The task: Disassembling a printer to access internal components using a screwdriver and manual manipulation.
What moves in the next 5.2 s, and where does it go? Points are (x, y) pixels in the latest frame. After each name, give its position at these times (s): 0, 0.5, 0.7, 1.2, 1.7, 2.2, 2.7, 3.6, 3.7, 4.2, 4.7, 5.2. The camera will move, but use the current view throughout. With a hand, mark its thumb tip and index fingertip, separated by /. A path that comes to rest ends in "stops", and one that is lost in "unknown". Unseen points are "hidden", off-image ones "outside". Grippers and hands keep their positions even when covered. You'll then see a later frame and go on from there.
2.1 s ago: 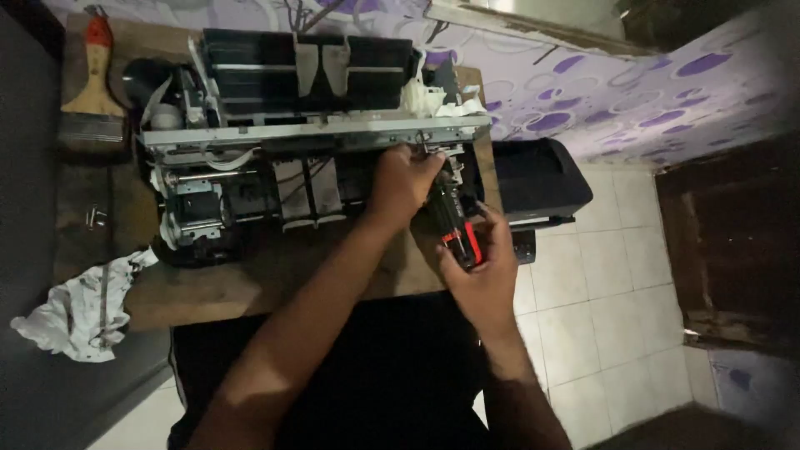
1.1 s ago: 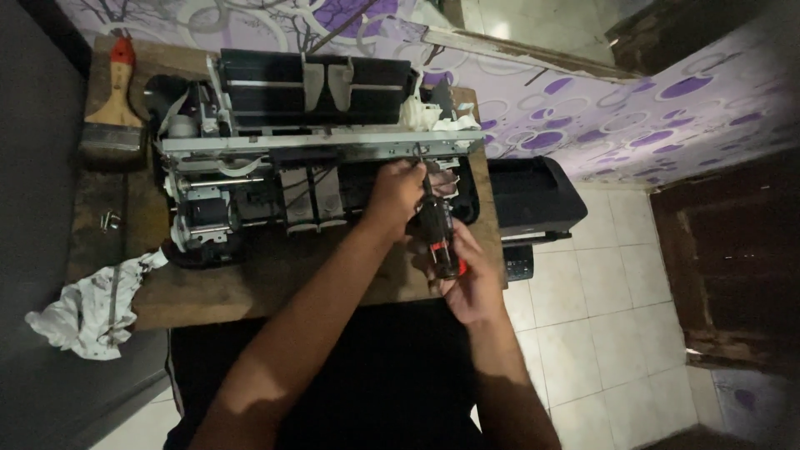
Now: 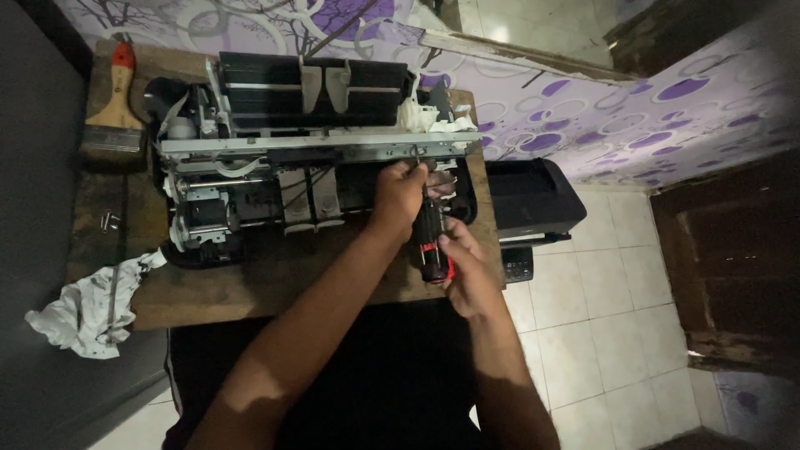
black and red screwdriver: (429, 229) (441, 226) (435, 229) (459, 241) (450, 232) (439, 228) (437, 224) (437, 224) (436, 224) (439, 222) (448, 219) (453, 215)
left hand: (426, 167)/(432, 171) (426, 160)/(424, 171) (422, 163)/(427, 170) (423, 128)/(419, 147) (416, 123)/(417, 132) (409, 134)/(412, 140) (413, 137)/(416, 127) (408, 140)/(411, 130) (409, 138)/(413, 126) (411, 139)/(412, 131) (410, 136)/(414, 126) (407, 141)/(414, 122)
right hand: (439, 236)/(436, 221) (429, 246)/(451, 216) (434, 238)/(434, 220) (454, 267)/(457, 221) (446, 253)/(446, 208) (437, 246)/(437, 204) (434, 242)/(434, 200) (436, 235)/(437, 196) (436, 235)/(437, 196) (430, 240)/(434, 202) (441, 230)/(444, 212) (443, 218)/(467, 202)

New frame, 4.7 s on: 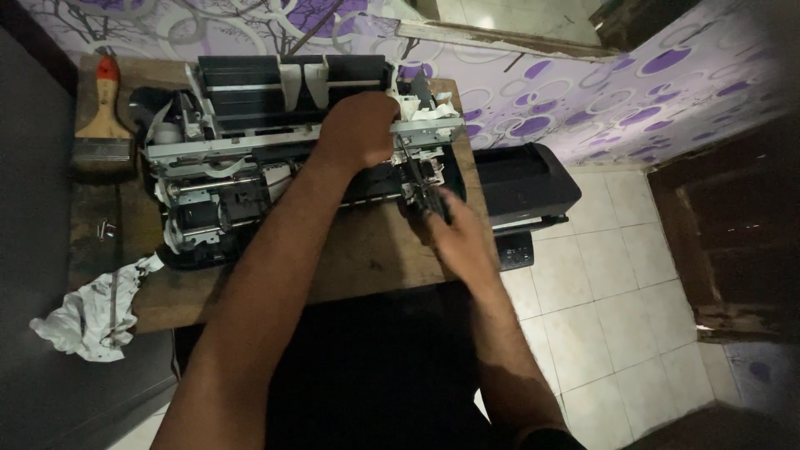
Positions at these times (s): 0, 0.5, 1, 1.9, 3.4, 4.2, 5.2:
black and red screwdriver: (431, 202) (437, 198) (439, 198) (400, 245) (371, 235) (371, 235) (433, 217)
left hand: (390, 124)/(394, 114) (387, 129)/(394, 110) (388, 130)/(394, 117) (396, 122)/(398, 99) (390, 139)/(385, 135) (394, 140)/(387, 133) (375, 141)/(382, 135)
right hand: (426, 214)/(428, 196) (427, 202)/(451, 185) (432, 211)/(459, 181) (385, 268)/(383, 224) (400, 134)/(400, 141) (401, 142)/(403, 149) (421, 222)/(421, 191)

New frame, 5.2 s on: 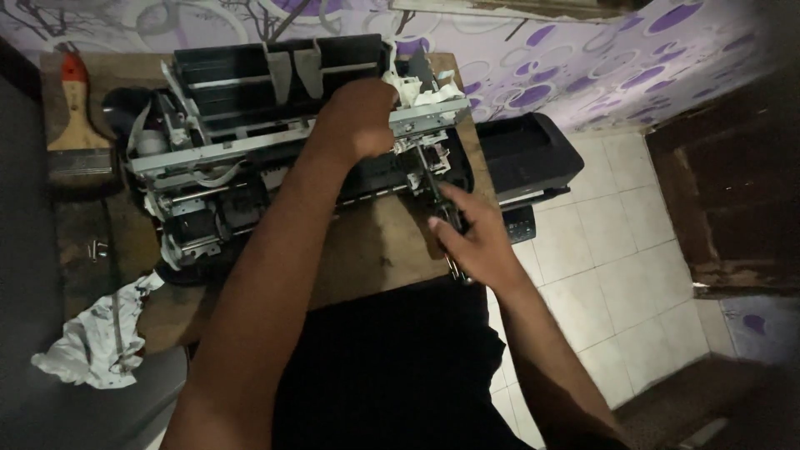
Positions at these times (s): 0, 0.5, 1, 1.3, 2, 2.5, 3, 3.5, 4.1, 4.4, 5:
black and red screwdriver: (446, 215) (428, 195) (431, 196) (435, 204) (440, 191) (442, 185) (452, 189) (446, 185) (449, 189) (456, 199) (466, 233)
left hand: (375, 132)/(382, 124) (373, 131)/(380, 125) (375, 133)/(381, 125) (377, 135)/(381, 124) (371, 132)/(377, 130) (367, 134)/(373, 129) (373, 138)/(383, 123) (369, 137)/(383, 129) (367, 141)/(388, 124) (370, 137)/(381, 131) (404, 182)/(398, 130)
right hand: (432, 220)/(430, 187) (415, 194)/(420, 163) (417, 193)/(416, 165) (426, 187)/(422, 165) (423, 207)/(426, 178) (430, 194)/(445, 168) (441, 207)/(454, 166) (441, 209)/(449, 175) (434, 211)/(460, 185) (452, 220)/(465, 197) (457, 254)/(472, 238)

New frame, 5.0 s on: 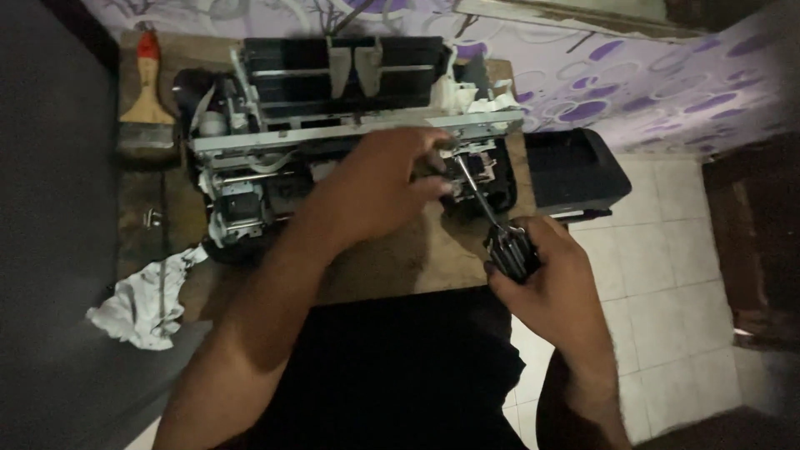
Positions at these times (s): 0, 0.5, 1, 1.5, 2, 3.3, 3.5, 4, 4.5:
black and red screwdriver: (510, 249) (477, 283) (443, 313) (454, 306) (465, 299) (536, 207) (537, 206) (537, 198) (537, 197)
left hand: (453, 190)/(452, 136) (359, 213)/(362, 198) (164, 247)/(154, 257) (146, 258)/(146, 248) (206, 262)/(216, 237) (531, 123)/(487, 118) (525, 123)/(486, 123) (533, 102)/(516, 100) (537, 98)/(499, 109)
right hand: (496, 269)/(514, 255) (467, 300)/(472, 267) (440, 325)/(424, 293) (439, 323)/(432, 290) (448, 328)/(445, 289) (528, 215)/(537, 171) (526, 217)/(535, 175) (528, 213)/(532, 172) (529, 209)/(534, 168)

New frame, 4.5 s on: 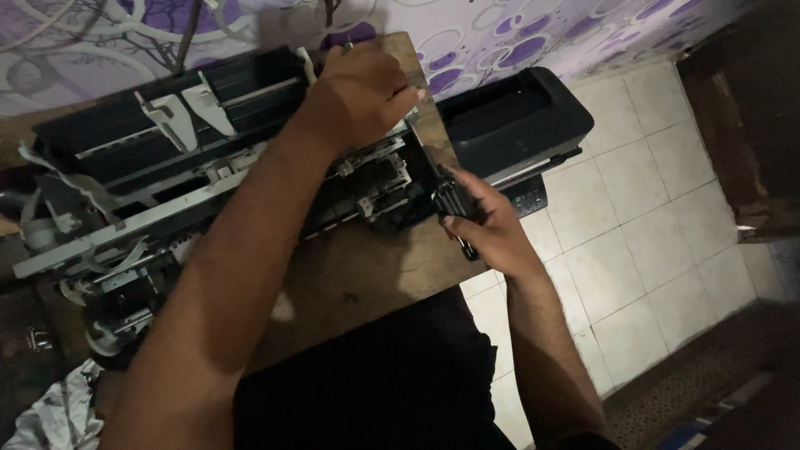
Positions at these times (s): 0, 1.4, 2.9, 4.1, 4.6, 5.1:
left hand: (424, 89)/(391, 108) (423, 91)/(377, 117) (420, 90)/(376, 116) (420, 90)/(387, 119) stops
right hand: (445, 219)/(441, 170) (442, 207)/(469, 200) (440, 209)/(465, 207) (447, 204)/(449, 210) (454, 207)/(456, 222) (428, 218)/(457, 219)

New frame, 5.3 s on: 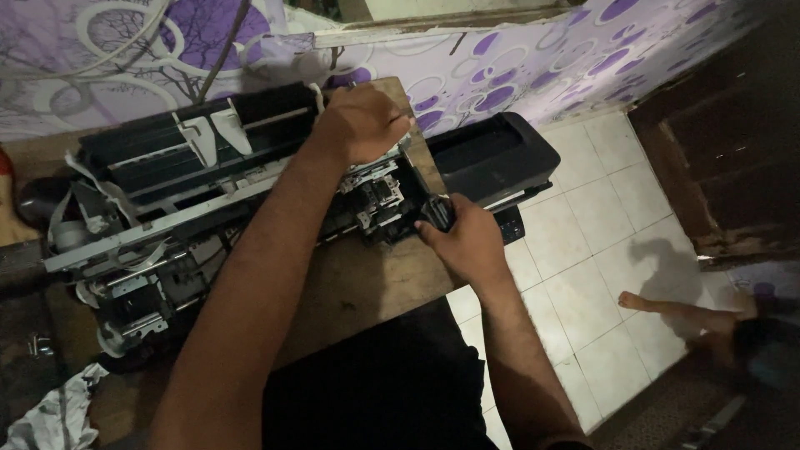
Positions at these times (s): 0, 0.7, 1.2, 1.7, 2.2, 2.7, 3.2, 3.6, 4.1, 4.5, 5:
right hand: (418, 225)/(444, 220) (426, 224)/(446, 207) (428, 221)/(440, 203) (426, 221)/(449, 192) (428, 221)/(444, 183) (427, 226)/(449, 193) (424, 229)/(445, 190) (427, 221)/(448, 193) (425, 229)/(444, 196) (433, 219)/(452, 199) (426, 229)/(442, 193)

